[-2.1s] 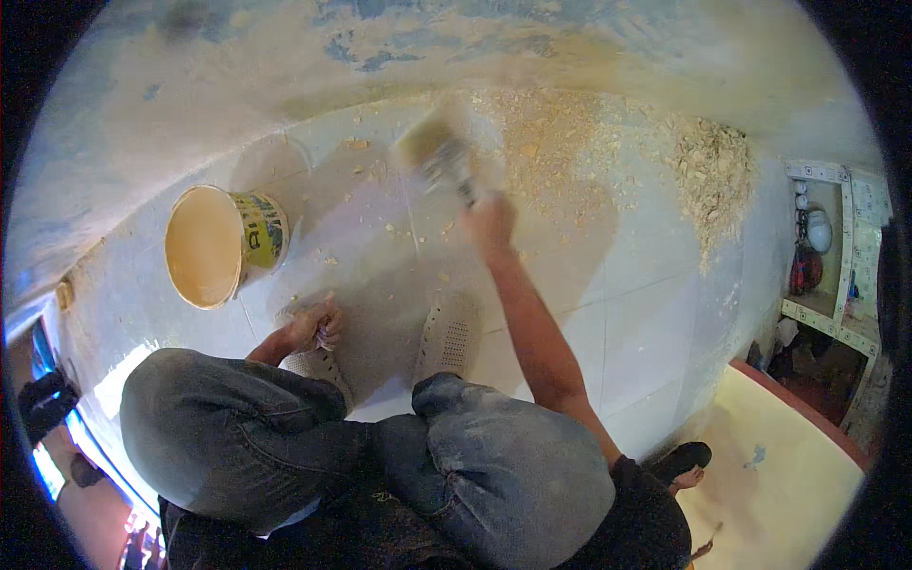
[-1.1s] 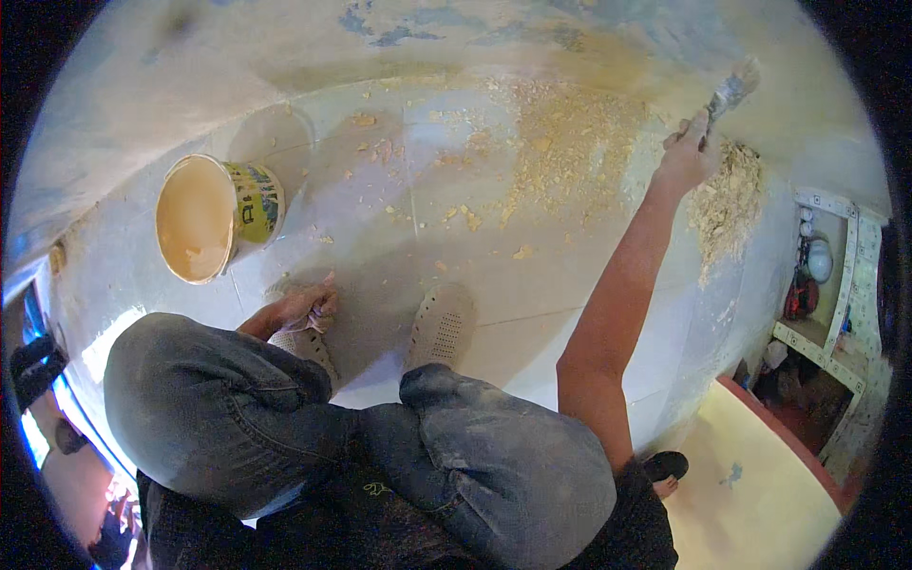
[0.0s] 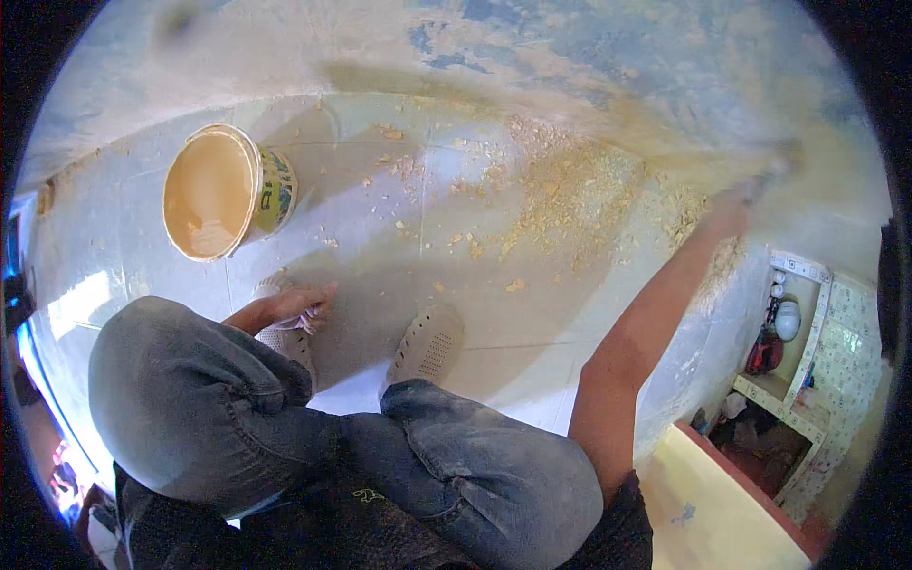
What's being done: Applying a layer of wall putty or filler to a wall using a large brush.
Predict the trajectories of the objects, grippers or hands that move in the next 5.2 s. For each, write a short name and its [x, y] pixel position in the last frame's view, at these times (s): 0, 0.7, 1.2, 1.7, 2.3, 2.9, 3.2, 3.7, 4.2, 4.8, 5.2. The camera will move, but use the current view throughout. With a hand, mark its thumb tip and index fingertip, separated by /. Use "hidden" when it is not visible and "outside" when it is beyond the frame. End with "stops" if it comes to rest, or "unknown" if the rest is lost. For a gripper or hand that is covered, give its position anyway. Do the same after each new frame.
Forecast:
wide paint brush: [770, 172] [717, 175] [651, 181] [636, 194] [641, 160] [767, 164] [782, 160] [720, 180] [694, 165] [859, 173] [673, 145]
left hand: [320, 290]/[302, 317] [345, 301]/[321, 314] [252, 282]/[238, 299] [87, 253]/[81, 269] [257, 333]/[231, 321] [272, 399]/[312, 344] [233, 386]/[235, 316] [232, 404]/[202, 290] [235, 438]/[179, 303] [240, 405]/[195, 277] [226, 452]/[173, 293]
right hand: [721, 237]/[721, 243] [718, 220]/[727, 220] [643, 205]/[652, 208] [621, 209]/[627, 215] [643, 186]/[650, 179] [745, 189]/[748, 189] [745, 165]/[764, 169] [712, 216]/[723, 213] [671, 192]/[688, 190] [828, 202]/[830, 208] [679, 191]/[690, 182]

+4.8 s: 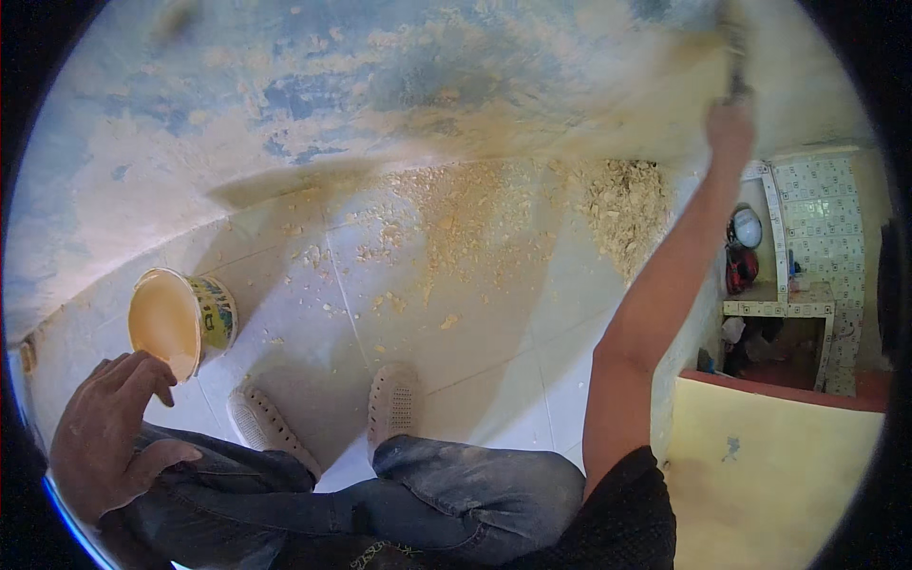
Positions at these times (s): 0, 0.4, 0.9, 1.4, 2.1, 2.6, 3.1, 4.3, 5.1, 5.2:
wide paint brush: [735, 51] [544, 128] [677, 22] [699, 43] [603, 57] [422, 183] [275, 255] [326, 274] [313, 280] [314, 279]
left hand: [208, 474]/[158, 392] [206, 510]/[146, 407] [213, 517]/[141, 406] [201, 498]/[148, 383] [176, 493]/[133, 392] [201, 501]/[160, 397] [86, 344]/[84, 322] [157, 287]/[147, 250] [181, 309]/[179, 291] [173, 310]/[170, 294]
right hand: [715, 98]/[721, 103] [566, 167]/[575, 153] [686, 86]/[706, 49] [697, 102]/[724, 63] [569, 96]/[599, 76] [448, 205]/[452, 171] [328, 245]/[314, 220] [375, 273]/[358, 233] [357, 276]/[344, 240] [359, 277]/[346, 241]

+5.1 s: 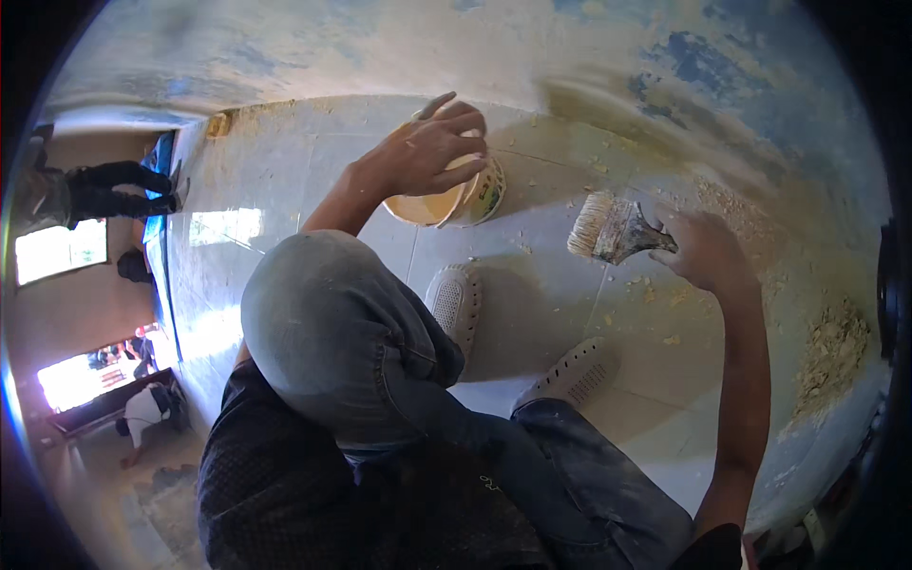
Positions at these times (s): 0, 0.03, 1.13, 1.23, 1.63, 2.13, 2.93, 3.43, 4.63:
wide paint brush: [617, 231] [618, 231] [636, 232] [633, 230] [628, 226] [638, 232] [640, 234] [640, 234] [615, 228]
yellow plastic putty bucket: [450, 188] [448, 186] [434, 172] [432, 171] [444, 179] [482, 185] [471, 185] [466, 182] [528, 212]
left hand: [479, 169]/[483, 152] [470, 164]/[472, 149] [368, 164]/[362, 179] [367, 157]/[361, 173] [399, 138]/[404, 152] [458, 142]/[458, 152] [418, 128]/[412, 143] [412, 134]/[411, 149] [485, 183]/[481, 154]
right hand: [657, 257]/[663, 219] [657, 259]/[664, 221] [673, 260]/[670, 212] [671, 259]/[674, 219] [669, 258]/[675, 220] [675, 258]/[682, 230] [679, 258]/[682, 231] [682, 259]/[682, 231] [668, 266]/[666, 231]

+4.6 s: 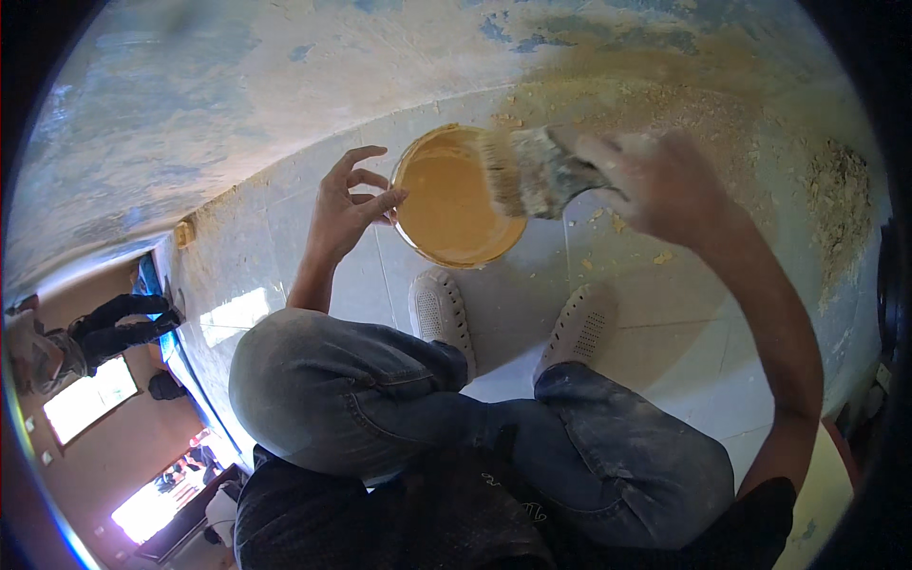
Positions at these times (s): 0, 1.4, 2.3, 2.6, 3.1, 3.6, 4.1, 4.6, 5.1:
wide paint brush: [539, 172] [456, 191] [442, 190] [447, 217] [453, 221] [441, 207] [450, 192] [459, 187] [450, 210]
yellow plastic putty bucket: [457, 197] [461, 206] [462, 188] [453, 191] [463, 209] [458, 220] [459, 216] [457, 209] [457, 205]
left hand: [400, 190]/[389, 164] [393, 176]/[408, 163] [390, 170]/[405, 157] [381, 179]/[399, 167] [394, 190]/[412, 174] [394, 191]/[408, 174] [389, 187]/[404, 182] [375, 176]/[396, 186] [381, 187]/[392, 187]
right hand: [615, 186]/[595, 150] [482, 234]/[479, 218] [459, 237]/[454, 226] [480, 246]/[467, 228] [490, 238]/[484, 224] [468, 231]/[468, 220] [476, 233]/[477, 219] [483, 232]/[482, 221] [483, 252]/[476, 240]

